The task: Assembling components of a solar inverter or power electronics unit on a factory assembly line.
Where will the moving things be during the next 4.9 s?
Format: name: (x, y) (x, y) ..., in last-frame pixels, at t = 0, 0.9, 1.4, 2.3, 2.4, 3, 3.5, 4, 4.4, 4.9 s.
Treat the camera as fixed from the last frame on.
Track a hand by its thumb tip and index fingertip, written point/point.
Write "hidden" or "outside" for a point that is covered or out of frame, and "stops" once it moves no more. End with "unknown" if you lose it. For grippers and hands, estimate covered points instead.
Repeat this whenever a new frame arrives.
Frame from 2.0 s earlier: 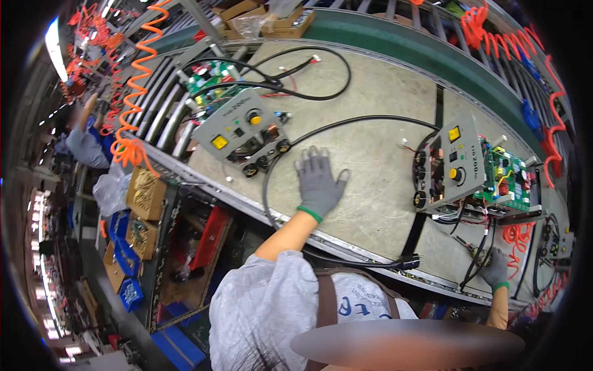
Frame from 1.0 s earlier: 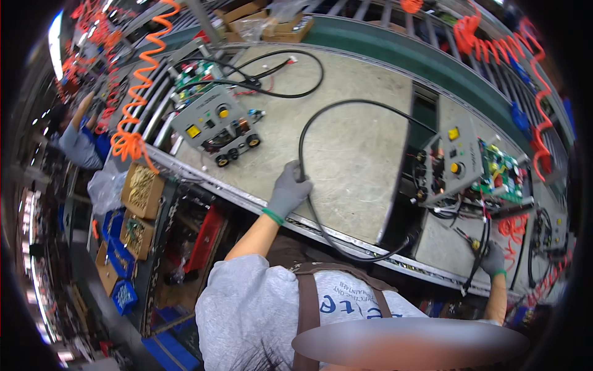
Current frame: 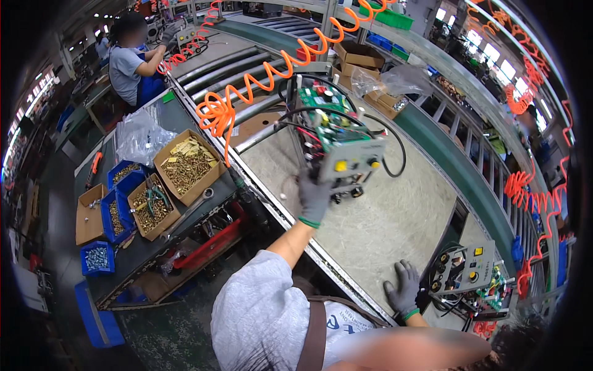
grey inverter unit with green circuit board: (335, 139) (373, 177) (367, 174) (335, 138) (345, 139) (306, 88) stops
grey inverter unit with green circuit board: (471, 274) (471, 274) (471, 274) (471, 274) (471, 274) (471, 274) (476, 283) (475, 282) (499, 284) (498, 290)
grey pallet board: (357, 199) (357, 199) (361, 212) (340, 171) (353, 175) (339, 112) stops
yellow and grey pneumatic screwdriver: hidden hidden (461, 336) (461, 336) (461, 336) (461, 336) (446, 339) (443, 340) (435, 342) (441, 344)
black power cable with plug: (432, 234) (432, 234) (432, 234) (432, 234) (432, 234) (432, 234) (432, 234) (432, 234) (432, 234) (457, 270)
left hand: (332, 178)/(321, 168) (291, 149)/(280, 138) (311, 160)/(308, 145) (206, 100)/(202, 89) (216, 99)/(208, 88) (379, 208)/(382, 188) (423, 291)/(443, 246) (433, 295)/(443, 268) (470, 298)/(484, 272) (448, 263)/(438, 254)
right hand: (387, 285)/(398, 265) (407, 294)/(422, 276) (403, 294)/(419, 276) (354, 243)/(373, 227) (347, 234)/(367, 221) (439, 326)/(445, 320) (444, 353)/(452, 343) (435, 356)/(442, 354) (427, 357)/(439, 350) (432, 356)/(441, 351)

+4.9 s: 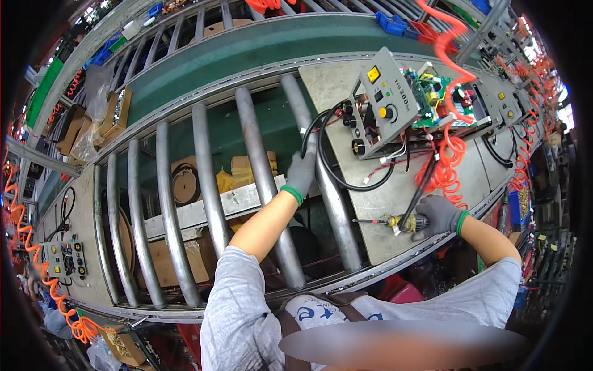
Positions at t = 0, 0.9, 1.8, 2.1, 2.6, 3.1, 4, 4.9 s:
grey inverter unit with green circuit board: (408, 104) (408, 104) (408, 104) (408, 104) (408, 104) (408, 104) (408, 104) (425, 94)
yellow and grey pneumatic screwdriver: (412, 223) (425, 209) (460, 187) stops
black power cable with plug: (320, 158) (325, 157) (328, 176) (341, 190) (379, 256) (492, 328) (397, 241) (191, 332)
left hand: (315, 145)/(299, 144) (324, 144)/(309, 140) (341, 180)/(316, 179) (344, 151)/(341, 160) (357, 95)/(358, 100) (345, 96)/(353, 102) (334, 147)/(329, 132) (351, 90)/(331, 83)
right hand: (418, 238)/(424, 218) (430, 224)/(437, 208) (468, 197)/(470, 182) (451, 193)/(452, 186) (362, 289)/(357, 274) (513, 339)/(525, 317) (474, 226)/(475, 206) (445, 210)/(453, 207)

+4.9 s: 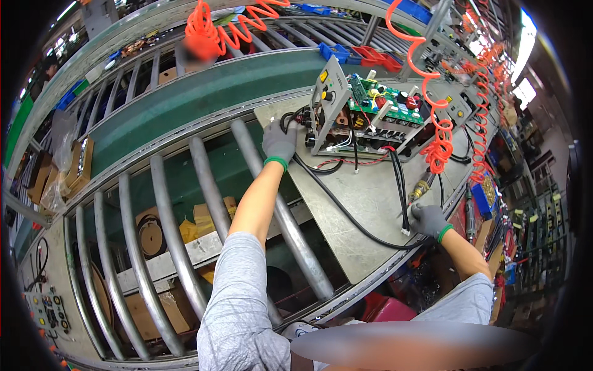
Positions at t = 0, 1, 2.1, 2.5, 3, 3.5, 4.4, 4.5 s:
grey inverter unit with green circuit board: (366, 113) (247, 177) (123, 217) (139, 199) (138, 220) (132, 250) stops
grey pallet board: (357, 181) (277, 233) (180, 260) (199, 251) stops
yellow and grey pneumatic screwdriver: (423, 186) (423, 186) (258, 264) (401, 229) (366, 257) (316, 256) (286, 296) (283, 296)
left hand: (296, 123)/(276, 119) (244, 232)/(221, 211) (160, 278)/(144, 263) (144, 246)/(119, 231) (153, 267)/(129, 255) outside unknown
right hand: (409, 218)/(417, 213) (316, 283)/(332, 273) (261, 308)/(260, 286) (419, 306)/(413, 306) (367, 332)/(360, 322) (316, 326)/(309, 317) (292, 343)/(291, 330) (291, 343)/(290, 330)

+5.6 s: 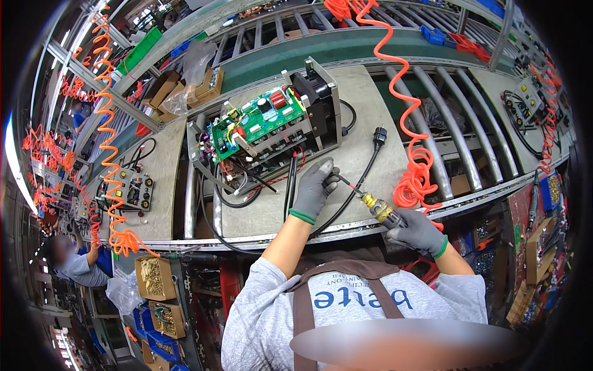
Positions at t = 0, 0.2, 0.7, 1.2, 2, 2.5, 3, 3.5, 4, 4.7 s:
yellow and grey pneumatic screwdriver: (385, 213) (382, 213) (365, 201) (361, 200) (348, 203) (336, 201) (341, 196) (371, 209) (360, 169) (349, 175)
silver ratchet wrench: (178, 288) (178, 288) (178, 288) (178, 288) (178, 288) (178, 288) (178, 288) (178, 288) (178, 288) (192, 286)
left hand: (327, 164)/(330, 160) (330, 164)/(332, 159) (322, 160)/(315, 146) (319, 160)/(316, 148) (320, 164)/(321, 148) (319, 166)/(319, 149) (320, 165)/(319, 146) (301, 219)/(301, 201) (216, 276)/(206, 270) (198, 293)/(196, 297)
right hand: (391, 234)/(388, 222) (391, 235)/(388, 227) (365, 211)/(366, 215) (362, 209)/(362, 212) (347, 206)/(341, 215) (333, 210)/(334, 215) (336, 204)/(338, 210) (377, 221)/(381, 206) (373, 164)/(352, 142) (310, 202)/(301, 191)

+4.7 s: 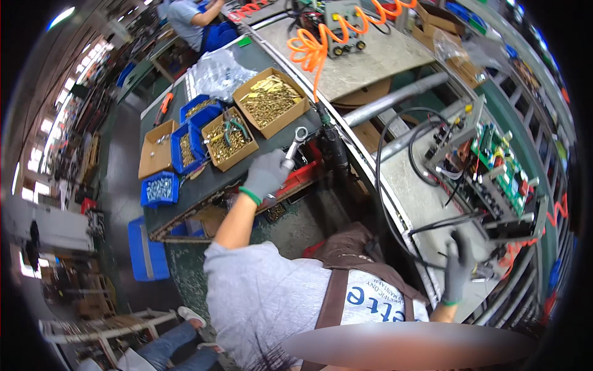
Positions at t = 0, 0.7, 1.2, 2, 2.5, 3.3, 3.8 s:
grey inverter unit with green circuit board: (491, 172) (491, 172) (485, 177) (481, 173) (473, 163) (470, 164) (479, 200)
silver ratchet wrench: (293, 150) (423, 199) (426, 186) (415, 177) (413, 173) (507, 246) (539, 205)
left hand: (290, 162)/(281, 160) (410, 157)/(414, 145) (428, 148)/(433, 144) (425, 143)/(428, 139) (444, 97)/(453, 111) (443, 102)/(452, 114) (429, 171)/(432, 170)
right hand: (451, 245)/(456, 231) (415, 224)/(408, 217) (412, 196)/(414, 194) (405, 176)/(402, 175) (402, 170)/(396, 170) (500, 241)/(486, 245) (534, 201)/(526, 199)

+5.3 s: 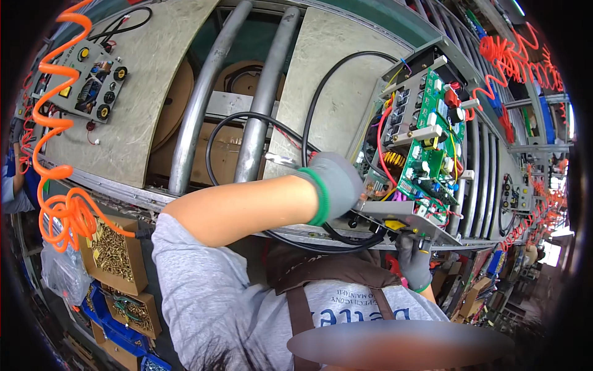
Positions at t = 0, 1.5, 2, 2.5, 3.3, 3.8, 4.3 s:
grey inverter unit with green circuit board: (417, 148) (361, 94) (361, 91) (376, 82) (369, 42) (302, 15) (287, 9)
grey pallet board: (361, 125) (361, 125) (361, 125) (361, 125) (337, 129) (282, 119) (288, 104)
yellow and grey pneumatic screwdriver: hidden (416, 197) (423, 207) (422, 215) (382, 161) (329, 146) (318, 149)
silver ratchet wrench: (292, 164) (142, 252) hidden hidden (149, 259) stops
left hand: (335, 196)/(330, 194) (158, 273)/(148, 265) (340, 198)/(284, 155) (342, 163)/(305, 126) (310, 90)/(285, 49) (182, 163)/(162, 144) (158, 115)/(132, 106)
right hand: (404, 236)/(403, 228) (418, 201)/(415, 195) (427, 218)/(429, 201) (426, 230)/(425, 209) (390, 178)/(389, 157) (340, 163)/(336, 141) (330, 162)/(325, 142)

